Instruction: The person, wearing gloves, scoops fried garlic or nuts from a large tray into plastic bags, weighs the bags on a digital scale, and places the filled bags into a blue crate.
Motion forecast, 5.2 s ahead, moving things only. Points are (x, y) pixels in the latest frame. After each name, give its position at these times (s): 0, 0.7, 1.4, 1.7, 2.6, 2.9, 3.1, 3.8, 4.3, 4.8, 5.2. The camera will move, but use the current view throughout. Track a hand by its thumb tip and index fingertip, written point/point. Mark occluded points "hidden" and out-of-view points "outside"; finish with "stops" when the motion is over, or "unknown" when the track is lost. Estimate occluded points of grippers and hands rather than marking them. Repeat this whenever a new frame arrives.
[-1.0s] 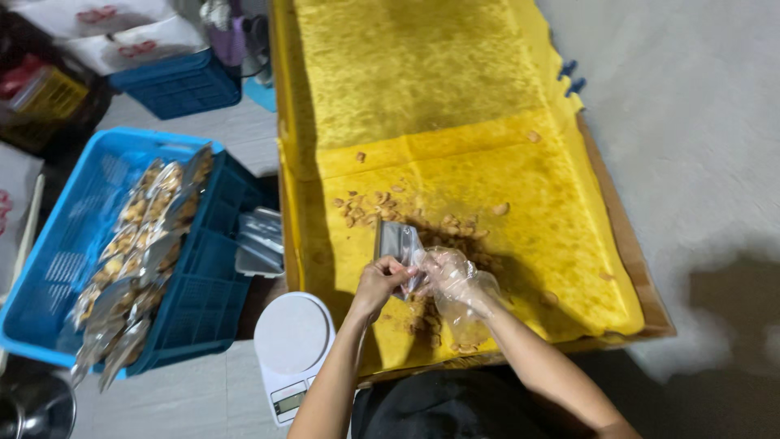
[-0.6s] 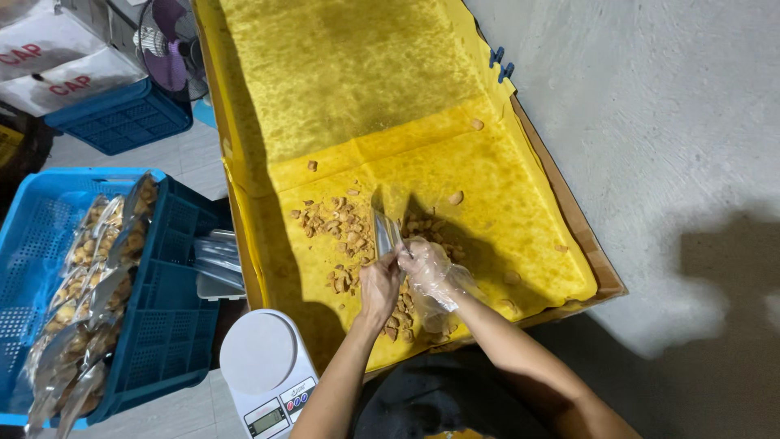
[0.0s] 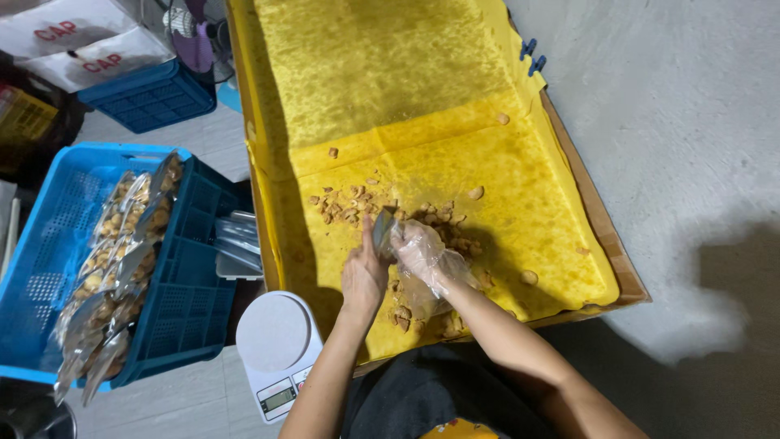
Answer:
silver and clear plastic pouch: (385, 232) (369, 242) (395, 211) (378, 220) (399, 219) (372, 225) (344, 207) (295, 251) (337, 234) (362, 223) (361, 233)
left hand: (382, 258)/(364, 215) (305, 251)/(289, 234) (319, 226)/(316, 214) (338, 220)/(339, 230) (347, 225)/(355, 225) (377, 245)/(379, 232) (313, 231)/(342, 199) (273, 271)/(285, 233) (329, 249)/(327, 212) (360, 238)/(348, 207) (354, 251)/(348, 217)
right hand: (392, 230)/(392, 239) (422, 219)/(413, 220) (465, 198)/(453, 191) (417, 218)/(422, 223) (441, 212)/(443, 205) (382, 227)/(368, 213) (366, 200)/(356, 184) (340, 270)/(339, 269) (374, 198)/(358, 199) (405, 233)/(408, 253) (380, 278)/(373, 281)

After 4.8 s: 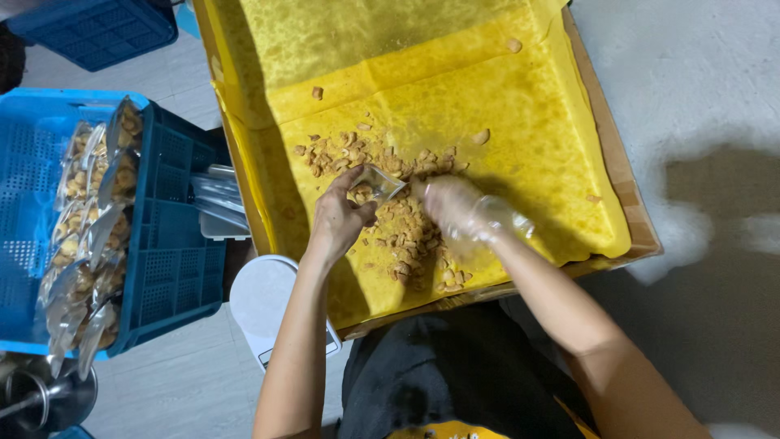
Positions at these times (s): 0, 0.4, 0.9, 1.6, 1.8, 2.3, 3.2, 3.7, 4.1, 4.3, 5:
silver and clear plastic pouch: (377, 187) (375, 197) (365, 209) (369, 193) (358, 205) (353, 215) (426, 190) (401, 224) (377, 226) (374, 222) (380, 200)
left hand: (374, 205)/(359, 167) (368, 219)/(359, 179) (360, 228)/(350, 188) (366, 214)/(353, 170) (352, 220)/(338, 182) (347, 229)/(337, 196) (426, 207)/(417, 160) (385, 247)/(389, 204) (367, 244)/(367, 209) (364, 239)/(364, 206) (373, 225)/(367, 178)
right hand: (423, 194)/(425, 214) (393, 237)/(384, 240) (416, 215)/(409, 207) (473, 220)/(453, 206) (471, 237)/(452, 225) (469, 215)/(462, 196) (442, 160)/(443, 135) (482, 131)/(479, 111) (438, 184)/(426, 156) (426, 184)/(418, 169) (419, 168)/(406, 147)

